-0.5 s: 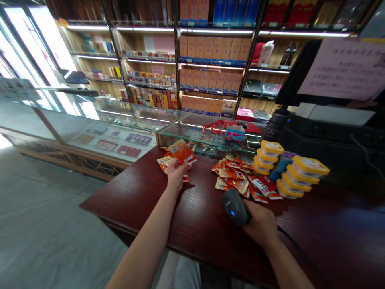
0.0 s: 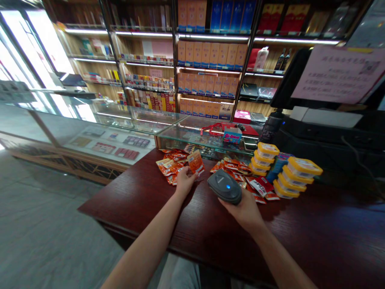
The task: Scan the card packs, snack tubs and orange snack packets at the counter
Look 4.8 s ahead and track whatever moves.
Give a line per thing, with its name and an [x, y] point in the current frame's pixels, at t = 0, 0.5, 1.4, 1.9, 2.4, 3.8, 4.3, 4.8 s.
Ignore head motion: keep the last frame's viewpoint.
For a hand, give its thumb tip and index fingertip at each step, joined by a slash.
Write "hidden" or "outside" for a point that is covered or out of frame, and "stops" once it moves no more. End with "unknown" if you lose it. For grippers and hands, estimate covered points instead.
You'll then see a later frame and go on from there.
dark gray barcode scanner: [225, 187] [223, 191] [233, 205] [232, 204] [233, 206] [229, 195] [220, 186] [230, 200]
orange snack packet: [196, 163] [196, 163] [219, 166] [219, 165] stops
left hand: [200, 174]/[197, 171] [200, 174]/[197, 171] [218, 167]/[215, 169] [219, 169]/[222, 170] [215, 168]/[216, 165] [192, 166]/[180, 155] [195, 170]/[194, 166] [194, 167]/[191, 167]
right hand: [221, 198]/[219, 191] [224, 201]/[222, 194] [241, 211]/[237, 202] [241, 212]/[237, 203] [240, 211]/[237, 203] [230, 205]/[228, 194] [217, 196]/[216, 186] [235, 208]/[233, 200]

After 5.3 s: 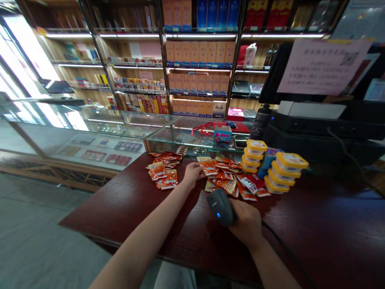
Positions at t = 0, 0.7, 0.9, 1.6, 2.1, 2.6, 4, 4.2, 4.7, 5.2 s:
dark gray barcode scanner: [221, 207] [221, 208] [221, 210] [221, 210] [221, 211] [217, 200] [218, 206] [222, 210] [224, 209] [227, 210]
orange snack packet: hidden hidden hidden [158, 168] [159, 161] [190, 167] [192, 169] [193, 170] [217, 159] [210, 164]
left hand: [206, 165]/[202, 167] [200, 169]/[199, 170] [176, 170]/[175, 166] [159, 175]/[145, 166] [156, 170]/[155, 166] [189, 174]/[184, 175] [190, 175]/[185, 176] [193, 174]/[189, 174] [217, 160]/[215, 159] [202, 167]/[204, 164]
right hand: [230, 213]/[225, 203] [228, 213]/[225, 205] [227, 214]/[225, 207] [228, 214]/[225, 207] [229, 216]/[225, 206] [218, 211]/[216, 199] [226, 214]/[222, 205] [230, 215]/[226, 205] [231, 213]/[228, 205] [233, 215]/[230, 206]

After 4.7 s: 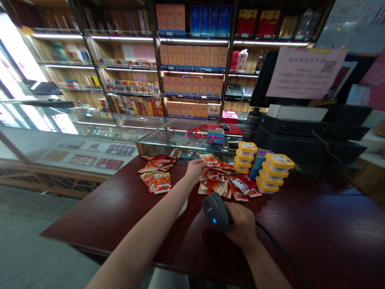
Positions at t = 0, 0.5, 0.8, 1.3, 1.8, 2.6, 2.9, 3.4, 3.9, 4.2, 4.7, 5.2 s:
dark gray barcode scanner: [217, 212] [219, 212] [218, 213] [217, 213] [204, 198] [203, 194] [203, 195] [207, 200] [213, 210] [213, 211] stops
orange snack packet: [210, 161] [204, 166] [204, 166] [204, 166] [204, 166] [204, 166] [204, 166] [204, 166] hidden hidden hidden hidden
orange snack packet: [162, 183] [162, 183] [161, 180] [165, 176] [173, 173] [175, 174] [176, 175] [178, 174] [193, 174] [210, 174] stops
left hand: [210, 162]/[208, 162] [195, 170]/[197, 167] [168, 183]/[156, 177] [168, 178]/[163, 176] [178, 180]/[172, 179] [181, 180]/[176, 176] [183, 181]/[178, 175] [184, 182]/[177, 181] [192, 172]/[188, 175] [203, 173]/[202, 175] [211, 178]/[203, 167] [176, 176]/[173, 172]
right hand: [223, 215]/[220, 207] [225, 217]/[221, 208] [223, 217]/[221, 208] [223, 218]/[220, 208] [202, 211]/[201, 200] [198, 207]/[199, 204] [198, 208]/[199, 206] [210, 210]/[209, 203] [222, 216]/[217, 208] [221, 217]/[217, 209] stops

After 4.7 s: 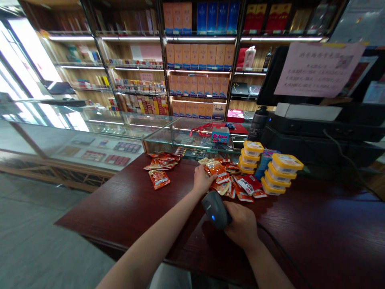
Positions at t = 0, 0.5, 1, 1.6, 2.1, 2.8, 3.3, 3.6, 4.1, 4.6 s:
dark gray barcode scanner: [216, 210] [217, 211] [216, 211] [214, 204] [205, 192] [216, 207] stops
orange snack packet: [159, 179] [159, 179] [174, 176] [180, 168] [182, 170] [185, 170] [210, 162] [210, 161] hidden hidden
left hand: [215, 176]/[207, 166] [181, 174]/[178, 169] [175, 180]/[174, 180] [186, 173]/[181, 169] [187, 176]/[183, 171] [186, 175]/[185, 173] [211, 157]/[208, 159] [205, 162]/[206, 161] [216, 173]/[212, 162] [207, 176]/[204, 165]
right hand: [225, 216]/[220, 207] [224, 216]/[220, 209] [225, 216]/[221, 209] [217, 212]/[215, 202] [201, 203]/[200, 195] [223, 212]/[220, 204] stops

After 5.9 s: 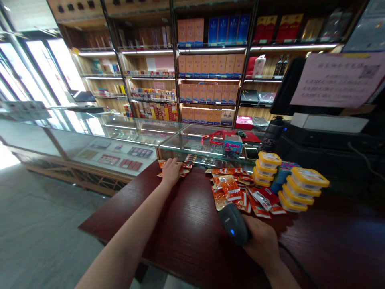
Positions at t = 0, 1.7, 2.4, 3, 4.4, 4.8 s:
dark gray barcode scanner: [235, 224] [220, 200] [230, 218] [231, 220] stops
orange snack packet: hidden [193, 178] [199, 182] [230, 169] [227, 172] [227, 172]
orange snack packet: hidden hidden hidden hidden [174, 164] [194, 176]
left hand: [181, 167]/[185, 166] [195, 184]/[192, 182] [196, 181]/[192, 181] [222, 164]/[221, 164] [174, 161]/[177, 161] [189, 176]/[184, 174]
right hand: [242, 229]/[238, 219] [214, 212]/[216, 209] [238, 225]/[234, 216] stops

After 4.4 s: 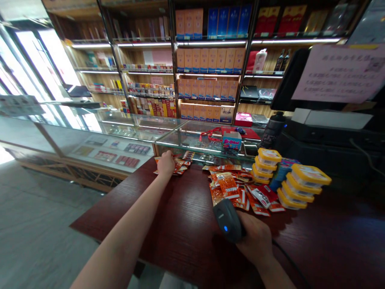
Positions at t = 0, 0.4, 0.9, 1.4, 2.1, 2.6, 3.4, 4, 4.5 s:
dark gray barcode scanner: [229, 221] [229, 221] [224, 203] [219, 194] [227, 215] [231, 218] stops
orange snack packet: [170, 161] [192, 173] [192, 176] [193, 173] [193, 174] [219, 162] [234, 166] [229, 169] [229, 169]
left hand: [171, 158]/[174, 158] [186, 173]/[180, 171] [190, 180]/[188, 180] [190, 181]/[189, 183] [191, 178]/[187, 179] [214, 166]/[215, 163] [230, 169]/[231, 167] [189, 163]/[190, 162] [179, 171]/[174, 167]
right hand: [235, 226]/[231, 214] [236, 226]/[232, 215] [221, 214]/[221, 204] [211, 204]/[215, 207] [233, 222]/[231, 213] [236, 224]/[234, 213] [236, 224]/[233, 213] [235, 226]/[233, 215] [236, 225]/[232, 216]

